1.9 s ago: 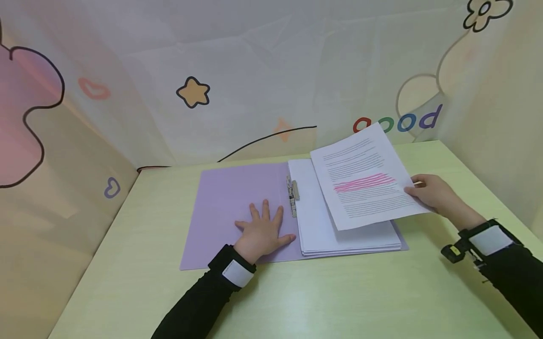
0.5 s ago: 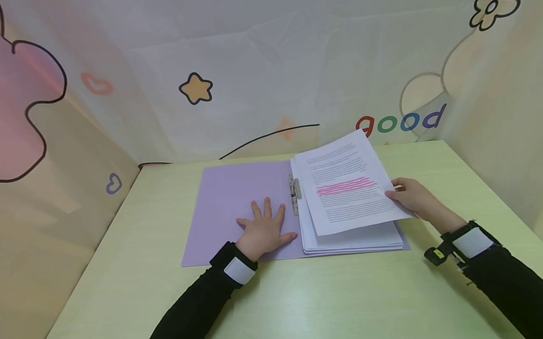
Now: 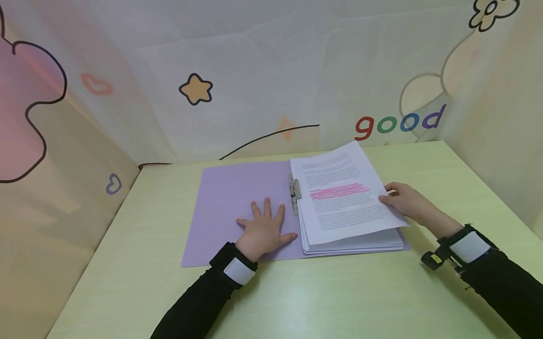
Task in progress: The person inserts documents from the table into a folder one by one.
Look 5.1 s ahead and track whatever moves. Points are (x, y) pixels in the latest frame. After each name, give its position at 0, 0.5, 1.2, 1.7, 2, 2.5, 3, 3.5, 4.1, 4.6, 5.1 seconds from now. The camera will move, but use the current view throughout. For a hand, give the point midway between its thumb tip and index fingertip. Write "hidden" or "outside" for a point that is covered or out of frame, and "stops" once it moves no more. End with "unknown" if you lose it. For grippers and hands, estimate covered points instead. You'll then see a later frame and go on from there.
right hand: (376, 194) (373, 199) (369, 189) (329, 170) (307, 170) (293, 173) (291, 177) (290, 176) (288, 175) (290, 177) (291, 180)

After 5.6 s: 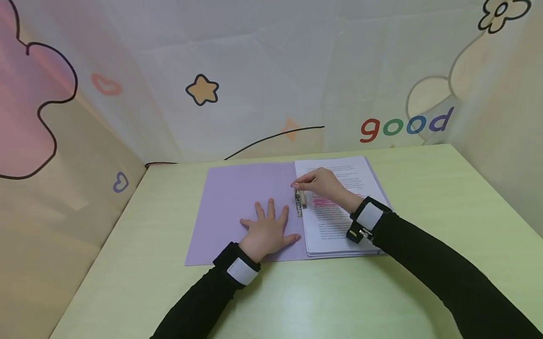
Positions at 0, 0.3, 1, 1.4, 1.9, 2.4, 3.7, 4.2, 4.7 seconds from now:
right hand: (296, 186) (296, 192) (296, 191) (297, 197) (300, 204) (302, 209) (305, 209) stops

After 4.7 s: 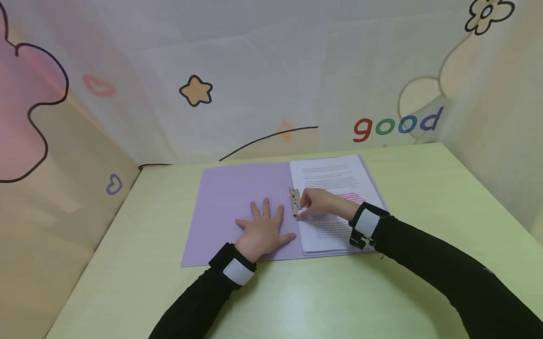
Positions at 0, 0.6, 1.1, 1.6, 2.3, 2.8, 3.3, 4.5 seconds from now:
purple folder with metal clip: (290, 210) (290, 210) (290, 210) (290, 210) (291, 212) (291, 209) (292, 204) (319, 203)
left hand: (292, 218) (285, 216) (275, 221) (245, 229) (210, 225) (200, 197) (205, 173) (295, 214)
right hand: (303, 210) (336, 197) (356, 201) unknown

